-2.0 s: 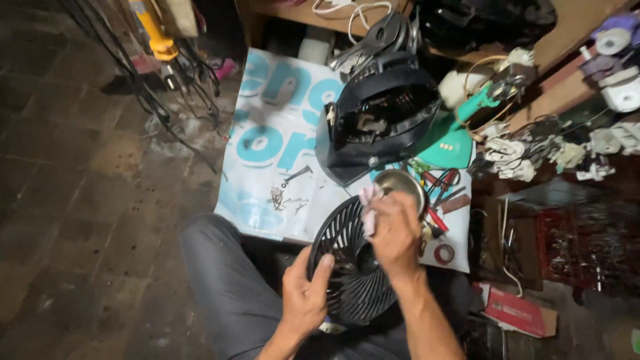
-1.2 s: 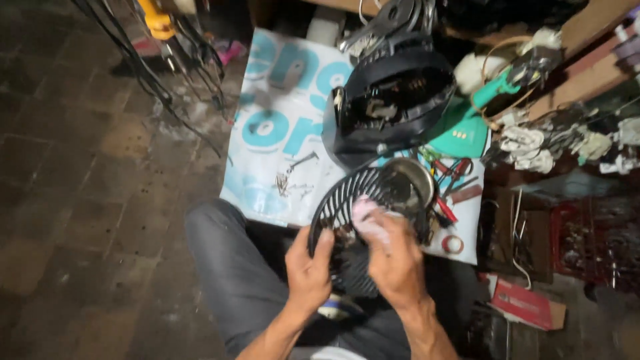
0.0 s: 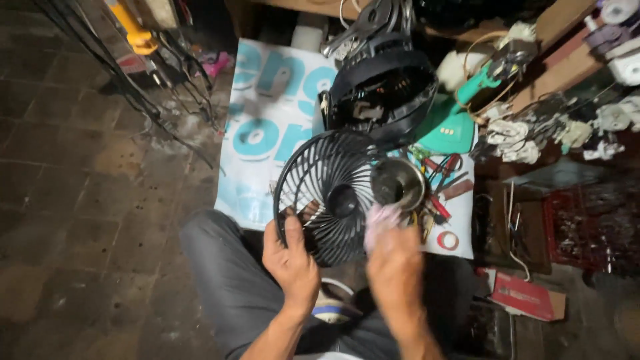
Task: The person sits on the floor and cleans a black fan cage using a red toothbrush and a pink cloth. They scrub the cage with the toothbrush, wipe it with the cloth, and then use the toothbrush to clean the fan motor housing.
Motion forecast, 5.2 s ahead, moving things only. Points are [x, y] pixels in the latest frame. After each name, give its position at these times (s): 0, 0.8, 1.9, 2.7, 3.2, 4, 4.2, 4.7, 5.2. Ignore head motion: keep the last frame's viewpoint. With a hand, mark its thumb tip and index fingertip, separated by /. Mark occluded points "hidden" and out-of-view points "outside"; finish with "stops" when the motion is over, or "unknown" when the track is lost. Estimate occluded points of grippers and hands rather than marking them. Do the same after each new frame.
black fan cage: [332, 197] [341, 211] [352, 230] [367, 257] [316, 240] [313, 235] [313, 235] [321, 231] [318, 231]
pink cloth: [383, 222] [421, 213] [433, 242] [354, 237] [271, 220] [269, 221] [271, 219] [282, 215] [281, 214]
red toothbrush: hidden hidden hidden hidden [363, 216] [347, 226] [354, 225] [357, 227] [365, 228]
left hand: [290, 219]/[296, 210] [297, 227]/[303, 226] [305, 227]/[311, 228] [326, 237]/[328, 234] [294, 227]/[292, 234] [291, 229]/[285, 232] [293, 228]/[285, 230] [307, 227]/[298, 223] [306, 228]/[296, 223]
right hand: [385, 237]/[381, 232] [438, 213]/[439, 201] [450, 234]/[453, 220] [416, 236]/[416, 222] [370, 233]/[373, 223] [364, 233]/[354, 227] [369, 229]/[362, 226] [371, 237]/[372, 238] [379, 233]/[371, 228]

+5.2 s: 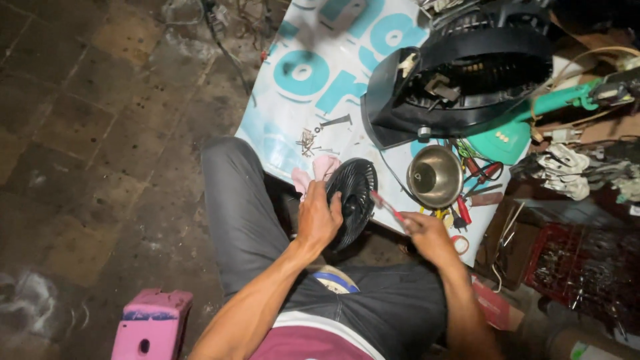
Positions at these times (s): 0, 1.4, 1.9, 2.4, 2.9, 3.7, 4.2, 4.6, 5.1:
black fan cage: [350, 203] [339, 211] [338, 209] [336, 208] [340, 217] [348, 227] [363, 234] [372, 230] [391, 276]
pink cloth: [315, 172] [342, 212] [346, 233] [341, 225] [338, 219] [340, 217] [348, 260] [368, 267] [394, 255]
red toothbrush: [392, 211] [367, 217] [359, 215] [361, 215] [353, 191] [362, 194] [390, 207] [408, 224] [408, 224]
left hand: [338, 195]/[329, 186] [312, 239]/[321, 234] [332, 247]/[326, 251] [331, 244]/[325, 245] [328, 237]/[325, 242] [307, 246]/[322, 241] [343, 268]/[342, 267] [373, 281]/[373, 279] [400, 304]/[372, 300]
right hand: [406, 222]/[398, 213] [373, 235]/[371, 226] [366, 241]/[366, 226] [368, 236]/[368, 226] [363, 203]/[361, 196] [376, 212]/[369, 209] [400, 219]/[395, 201] [367, 276]/[361, 257] [383, 250]/[369, 201]

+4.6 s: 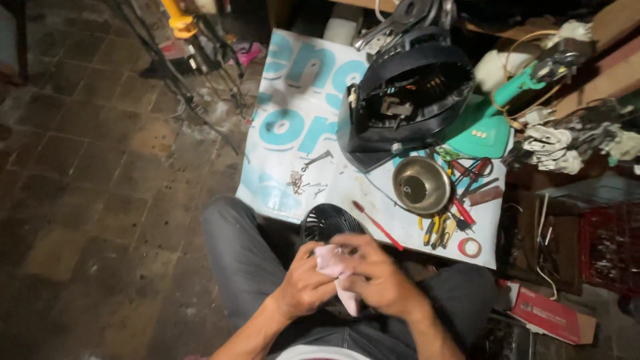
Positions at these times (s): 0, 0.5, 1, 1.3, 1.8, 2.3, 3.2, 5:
black fan cage: [332, 235] [339, 266] [375, 242] [388, 200] [399, 212] [409, 181] [422, 115] outside
pink cloth: [338, 270] [348, 250] [400, 196] [355, 177] [419, 159] [455, 182] [445, 212] outside
left hand: [341, 280]/[344, 280] [344, 286]/[332, 293] [295, 243]/[348, 231] [345, 221]/[348, 235] [388, 222]/[375, 195] [385, 199]/[378, 182] [352, 125]/[369, 120] unknown
right hand: [340, 279]/[333, 263] [341, 250]/[328, 212] [426, 173]/[440, 163] [360, 204]/[360, 178] [434, 165]/[428, 146] [462, 184]/[476, 152] [463, 199]/[466, 175] outside

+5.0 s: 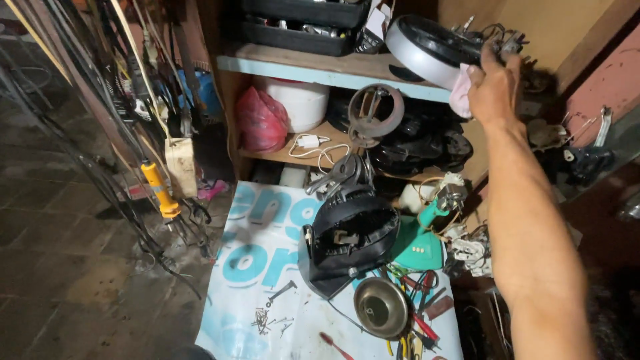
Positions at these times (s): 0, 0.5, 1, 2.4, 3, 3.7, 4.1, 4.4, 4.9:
pink cloth: [462, 92] [459, 164] outside [433, 328] stops
red toothbrush: [339, 349] [339, 349] [339, 349] [357, 352] [356, 350] [356, 350] [356, 350] [356, 350] [347, 353]
black fan housing with base: [350, 240] [350, 240] [350, 240] [364, 236] [358, 238] stops
small metal fan motor: [345, 238] [345, 238] [345, 238] [345, 238] [345, 238] [351, 263] [345, 289] [336, 294] [337, 294]
right hand: [472, 70]/[487, 46] [482, 151]/[481, 157] outside outside [354, 270]/[370, 261] [344, 265]/[362, 259] [326, 286]/[359, 290] [349, 336]/[355, 329] outside

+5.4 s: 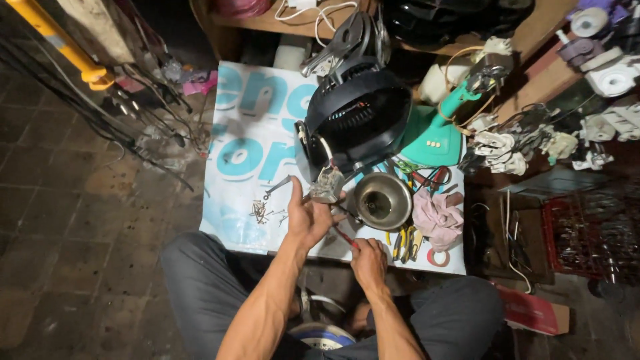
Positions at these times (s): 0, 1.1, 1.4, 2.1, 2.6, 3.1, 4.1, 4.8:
pink cloth: [437, 218] [446, 199] [428, 140] [417, 154] stops
small metal fan motor: [327, 186] [320, 182] [326, 181] [323, 181] [324, 183] [317, 180] [310, 180] [312, 174]
red-handled screwdriver: hidden hidden hidden [428, 180] [374, 274] [340, 210] [332, 210] [329, 214]
left hand: [299, 176]/[331, 175] [303, 167]/[326, 181] [311, 167]/[331, 182] [311, 169]/[331, 179] [299, 175]/[318, 174] [287, 177]/[306, 165] [298, 176]/[312, 176] [297, 156]/[313, 165]
right hand: [353, 247]/[355, 242] [457, 209]/[457, 208] [458, 175]/[464, 164] [439, 193]/[437, 182] [378, 247]/[374, 240] [317, 195]/[331, 191] [318, 192]/[321, 190] [331, 222]/[329, 209]

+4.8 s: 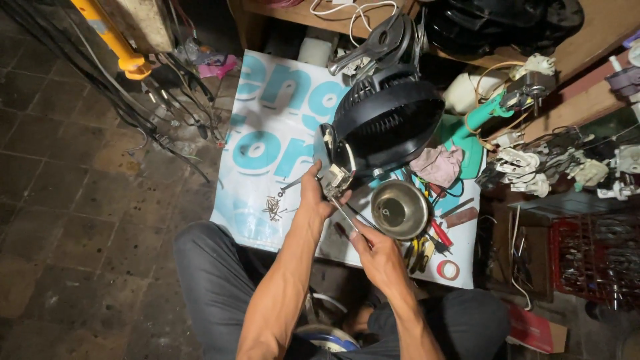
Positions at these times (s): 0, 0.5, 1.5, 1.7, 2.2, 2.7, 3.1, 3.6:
red-handled screwdriver: [352, 224] [348, 220] [352, 222] [352, 222] [360, 231] [353, 219] [363, 213] [373, 213]
left hand: [321, 160]/[335, 170] [321, 165]/[330, 173] [322, 168]/[337, 174] [320, 165]/[331, 173] [319, 166]/[327, 173] [317, 175]/[325, 176] [322, 175]/[325, 171] [325, 181]/[327, 174]
right hand: [354, 233]/[352, 219] [350, 228]/[347, 215] [352, 228]/[348, 217] [352, 227]/[348, 217] [360, 222]/[347, 215] [350, 224]/[345, 218] [369, 223]/[370, 211] [363, 221]/[377, 209]

